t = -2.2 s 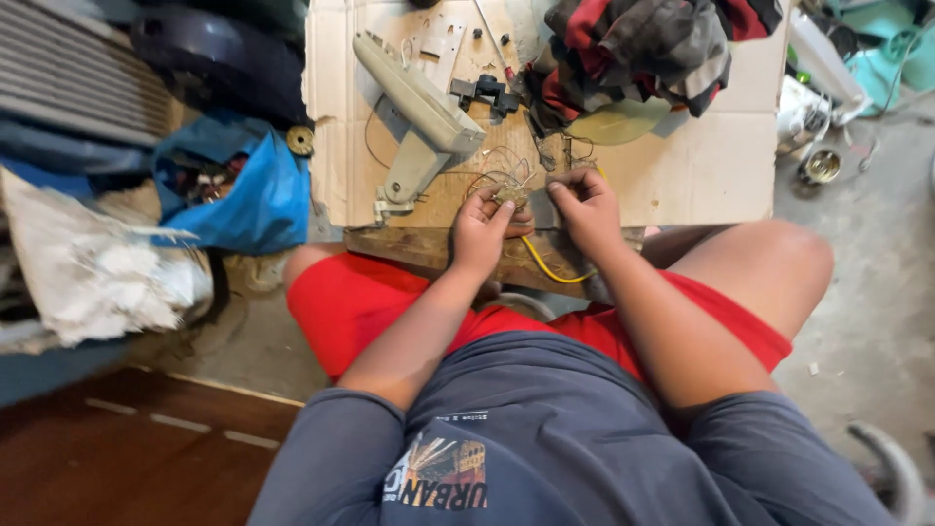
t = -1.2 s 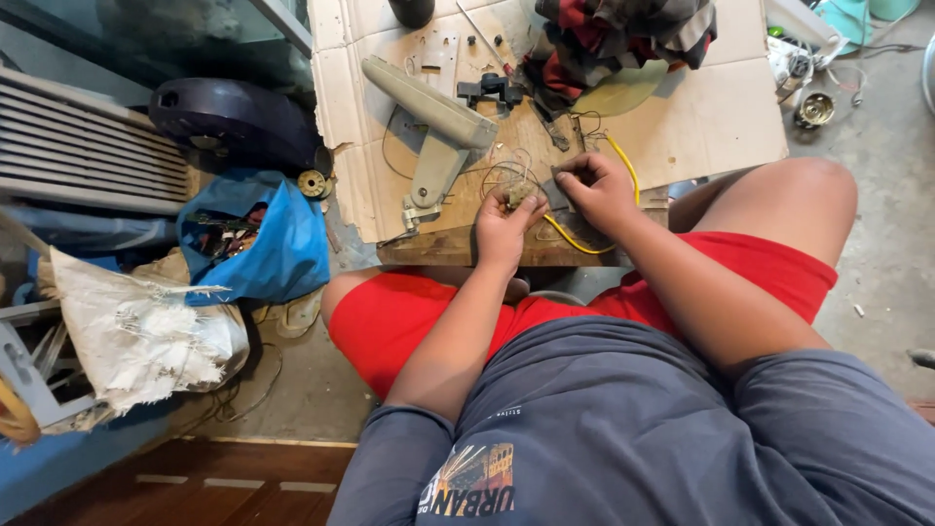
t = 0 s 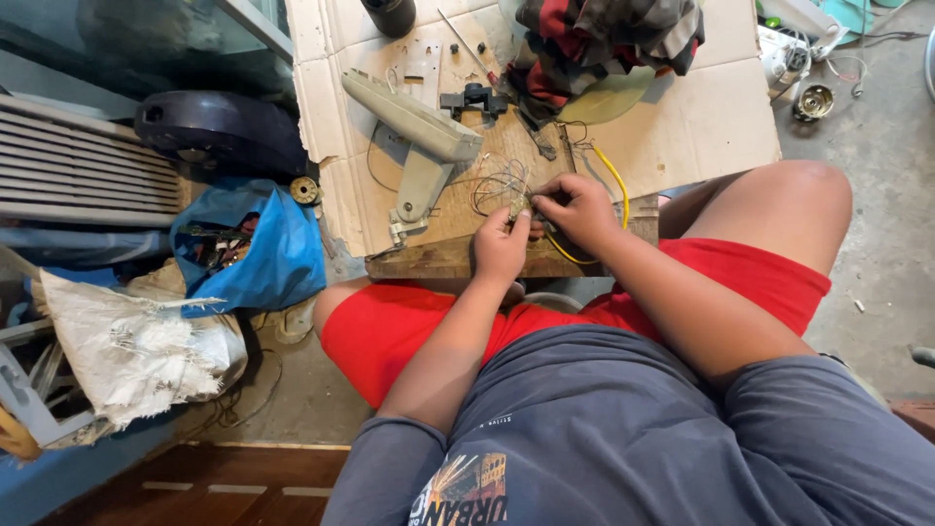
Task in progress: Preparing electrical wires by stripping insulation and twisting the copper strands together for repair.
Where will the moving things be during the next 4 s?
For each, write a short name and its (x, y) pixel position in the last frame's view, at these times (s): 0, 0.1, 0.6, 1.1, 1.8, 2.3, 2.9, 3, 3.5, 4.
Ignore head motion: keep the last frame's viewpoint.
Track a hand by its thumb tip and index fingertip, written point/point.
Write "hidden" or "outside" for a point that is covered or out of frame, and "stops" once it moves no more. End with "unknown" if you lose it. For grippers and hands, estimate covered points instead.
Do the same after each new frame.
left hand: (533, 216)/(541, 221) (528, 213)/(536, 219) (534, 213)/(538, 224) (532, 213)/(539, 226) (535, 213)/(537, 229) (529, 214)/(533, 226) (527, 213)/(530, 227) (528, 214)/(531, 231) (526, 213)/(532, 230) (511, 210)/(520, 219)

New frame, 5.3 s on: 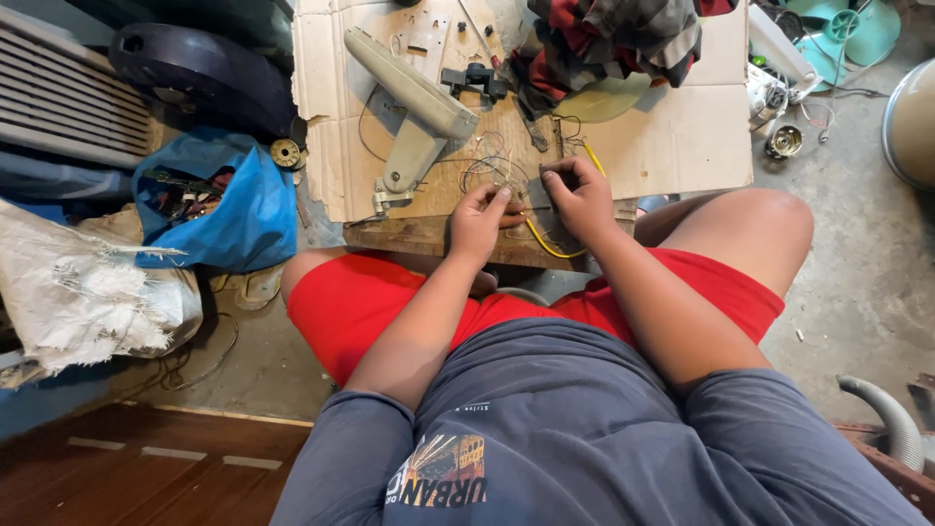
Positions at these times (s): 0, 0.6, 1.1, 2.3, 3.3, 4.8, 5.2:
right hand: (548, 178)/(548, 172) (543, 187)/(541, 182) (527, 204)/(531, 183) (528, 204)/(528, 195) (523, 204)/(532, 201) (535, 189)/(533, 180) (529, 196)/(532, 189)

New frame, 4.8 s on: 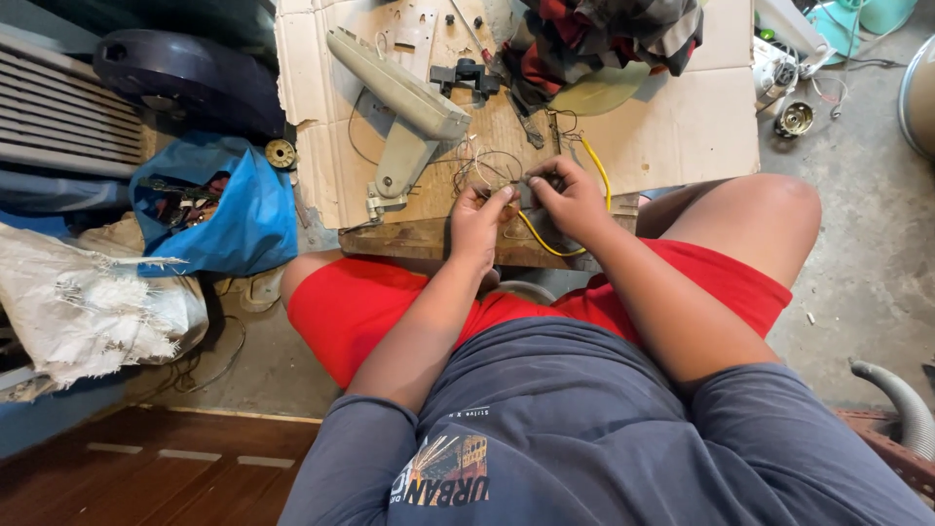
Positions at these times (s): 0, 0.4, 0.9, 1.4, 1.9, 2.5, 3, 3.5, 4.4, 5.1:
left hand: (510, 190)/(498, 191) (513, 194)/(511, 193) (513, 193)/(517, 196) (514, 193)/(518, 202) (510, 194)/(517, 193) stops
right hand: (535, 183)/(532, 174) (529, 191)/(531, 183) (527, 194)/(534, 190) (526, 186)/(534, 187) (526, 188)/(535, 189) (528, 186)/(539, 189) (525, 189)/(537, 191) (549, 168)/(554, 170) (522, 188)/(531, 185) (527, 182)/(533, 180)

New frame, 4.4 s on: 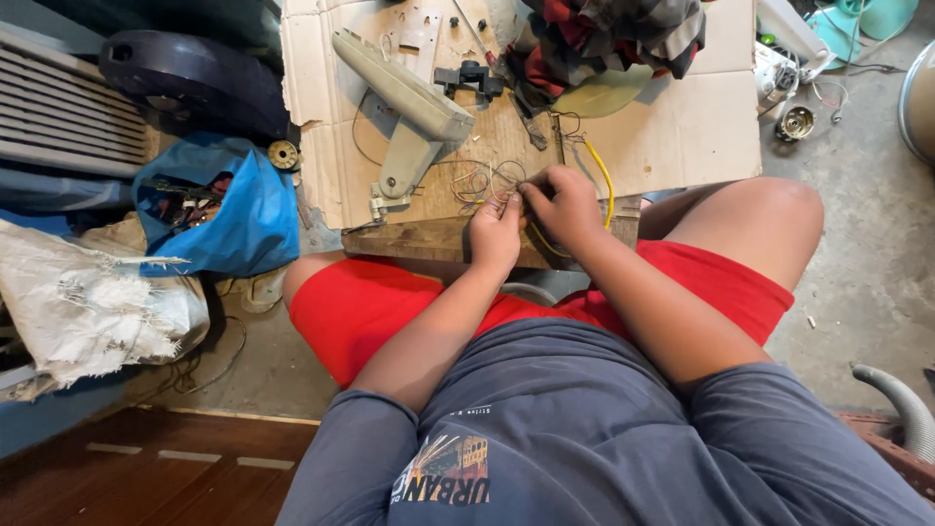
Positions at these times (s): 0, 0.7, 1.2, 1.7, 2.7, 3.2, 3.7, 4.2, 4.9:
right hand: (524, 189)/(533, 186) (529, 183)/(535, 181) (527, 187)/(533, 187) (528, 184)/(536, 183) (527, 187)/(537, 186) (528, 185)/(538, 184) (526, 186)/(536, 187) (526, 184)/(534, 181) (587, 125)/(592, 130)

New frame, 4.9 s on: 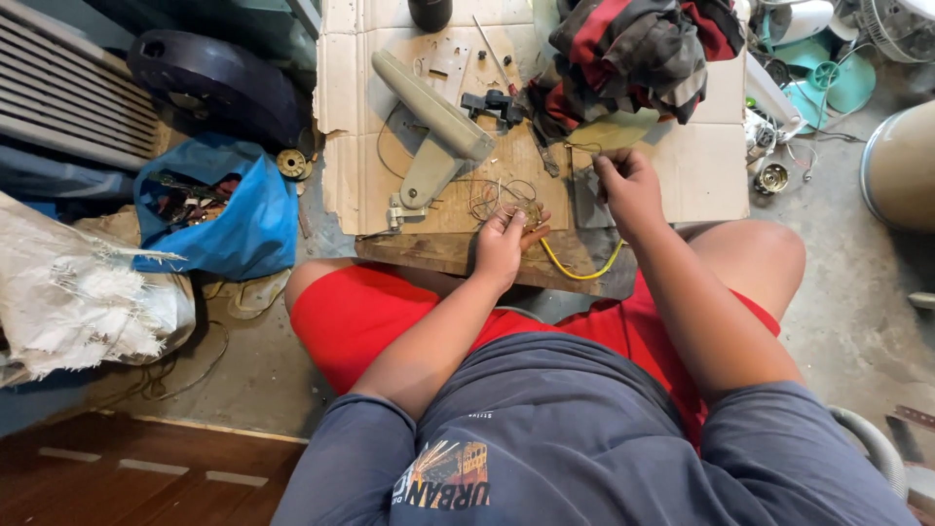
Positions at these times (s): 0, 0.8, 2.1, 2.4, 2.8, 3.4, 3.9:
left hand: (519, 213)/(527, 210) (530, 206)/(525, 205) (522, 205)/(517, 193) (539, 207)/(536, 201) (528, 207)/(530, 201) (521, 210)/(523, 209) (526, 210)/(527, 210)
right hand: (598, 157)/(601, 162) (597, 198)/(596, 195) (551, 207)/(553, 198) (547, 213)/(552, 206) stops

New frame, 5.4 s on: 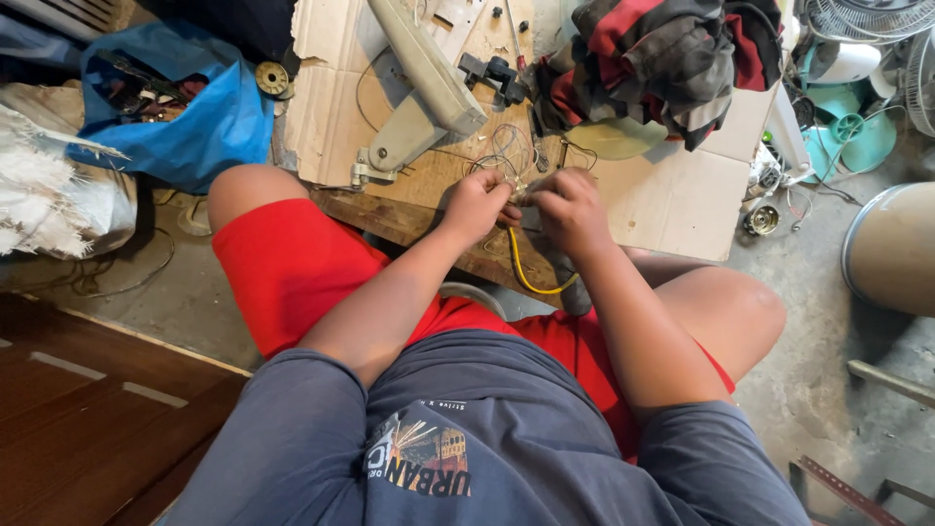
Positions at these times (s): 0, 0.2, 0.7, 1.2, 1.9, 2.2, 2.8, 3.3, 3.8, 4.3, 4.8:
right hand: (533, 191)/(527, 200) (533, 189)/(526, 204) (528, 189)/(527, 203) (552, 180)/(539, 184) (587, 169)/(580, 147) (571, 184)/(578, 141) (588, 168)/(576, 154) (551, 183)/(546, 170) (524, 200)/(530, 192) stops

